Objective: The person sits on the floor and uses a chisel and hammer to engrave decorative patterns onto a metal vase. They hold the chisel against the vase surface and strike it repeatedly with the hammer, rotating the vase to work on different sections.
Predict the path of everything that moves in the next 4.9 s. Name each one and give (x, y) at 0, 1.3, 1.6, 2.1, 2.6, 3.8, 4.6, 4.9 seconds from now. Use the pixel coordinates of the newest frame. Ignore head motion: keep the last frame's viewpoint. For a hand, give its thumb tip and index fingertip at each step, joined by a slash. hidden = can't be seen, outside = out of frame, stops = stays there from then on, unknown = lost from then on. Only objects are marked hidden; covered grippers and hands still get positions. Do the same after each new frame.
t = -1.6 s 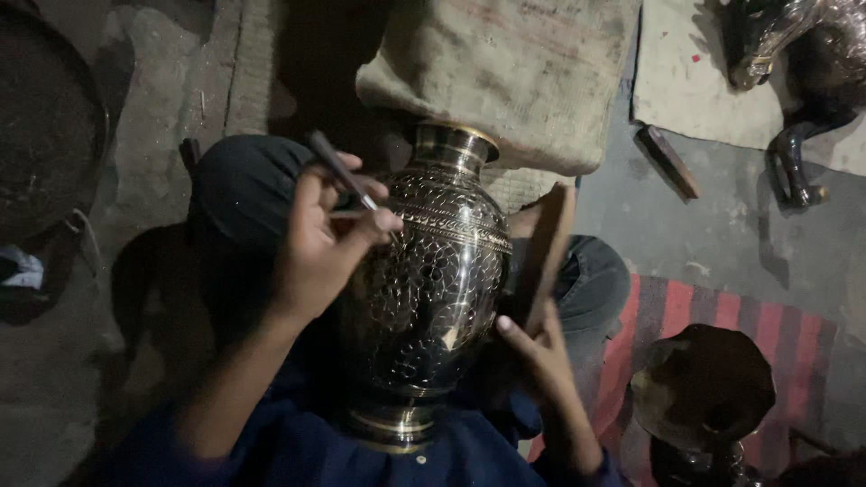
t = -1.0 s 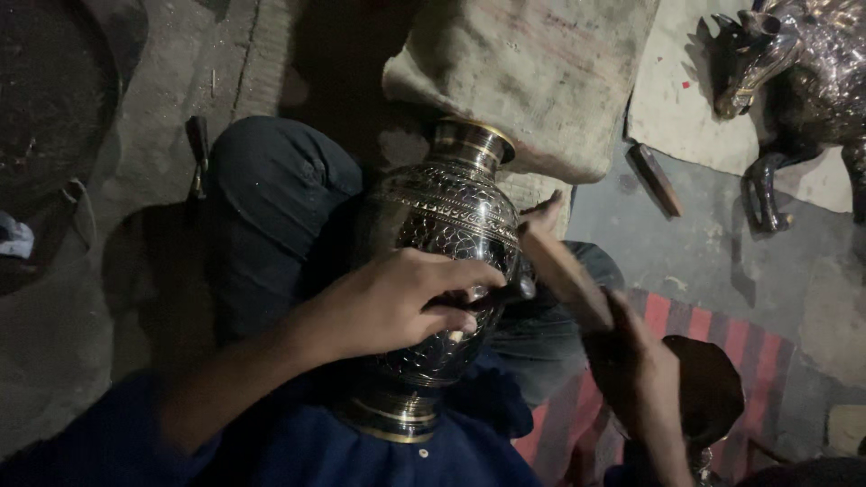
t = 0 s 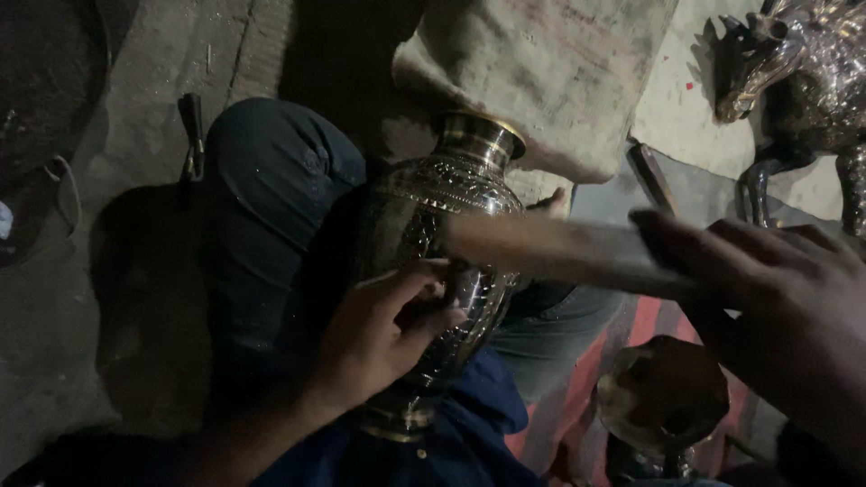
metal chisel: (455, 287) (401, 307) (409, 295) (423, 275) (518, 291) (432, 278) (432, 269) (476, 266)
flat wooden mallet: (589, 257) (551, 223) (531, 273) (544, 244) (623, 263) (570, 238) (575, 221) (598, 247)
left hand: (463, 315)/(454, 272) (444, 316)/(421, 297) (447, 329)/(427, 306) (459, 306)/(443, 285) (487, 323)/(520, 280) (456, 310)/(438, 284) (457, 306)/(439, 281) (480, 298)/(481, 256)
right hand: (675, 300)/(661, 209) (679, 258)/(644, 175) (642, 297)/(600, 196) (642, 302)/(629, 209) (593, 309)/(629, 261) (662, 285)/(644, 194) (676, 255)/(663, 177) (685, 308)/(671, 239)

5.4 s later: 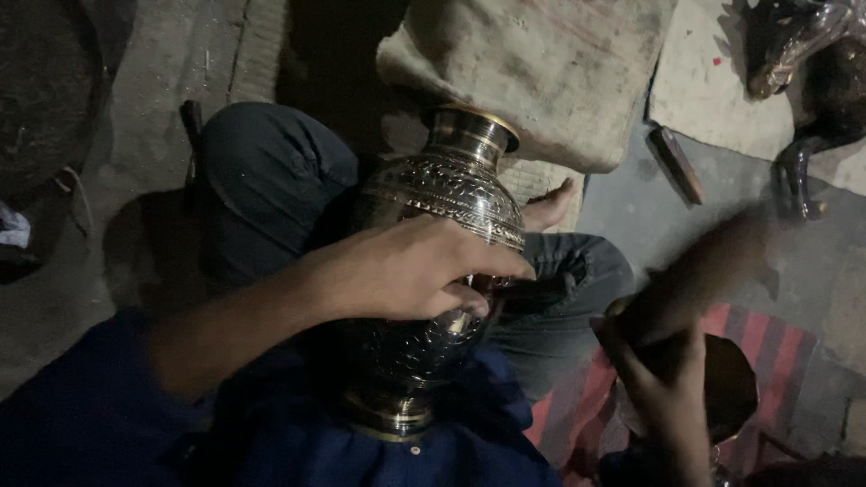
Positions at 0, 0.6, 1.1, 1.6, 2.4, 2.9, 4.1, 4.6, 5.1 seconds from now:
metal chisel: (525, 288) (472, 252) (423, 265) (474, 255) (524, 287) (478, 249) (502, 259) (532, 278) (485, 249)
flat wooden mallet: (693, 284) (592, 244) (572, 224) (640, 212) (659, 302) (646, 231) (652, 257) (695, 261) (613, 240)
left hand: (483, 320)/(532, 281) (467, 297)/(473, 249) (454, 296)/(430, 271) (477, 294)/(478, 246) (489, 310)/(529, 275) (474, 290)/(477, 238) (489, 298)/(506, 243) (495, 306)/(532, 268) (480, 288)/(480, 238)
right hand: (600, 324)/(636, 292) (656, 285)/(645, 217) (680, 250)/(655, 173) (683, 277)/(673, 201) (624, 341)/(655, 302) (652, 343)/(646, 222) (656, 307)/(657, 251) (614, 319)/(656, 277) (687, 277)/(704, 232)

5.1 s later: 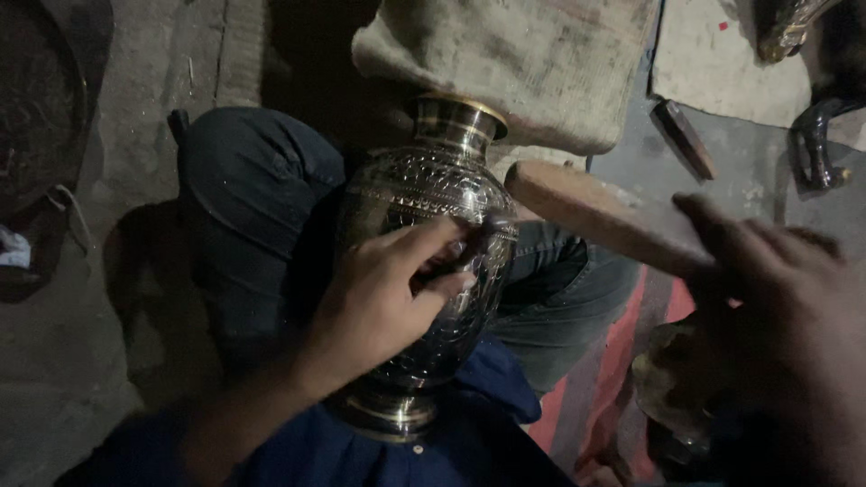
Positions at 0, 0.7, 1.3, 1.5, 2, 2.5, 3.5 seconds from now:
metal chisel: (478, 241) (397, 194) (403, 263) (408, 267) (447, 270) (493, 284) (289, 171)
flat wooden mallet: (616, 223) (601, 226) (554, 237) (744, 103) (654, 201) (708, 272) (549, 253)
left hand: (475, 281)/(472, 230) (432, 257)/(415, 203) (432, 300)/(411, 256) (438, 297)/(417, 252) (457, 305)/(449, 246) (475, 322)/(506, 264) (317, 160)/(337, 147)
right hand: (695, 258)/(712, 209) (607, 291)/(633, 234) (616, 278)/(618, 235) (641, 278)/(635, 189) (672, 273)/(695, 214) (681, 312)/(707, 270) (502, 317)/(534, 270)

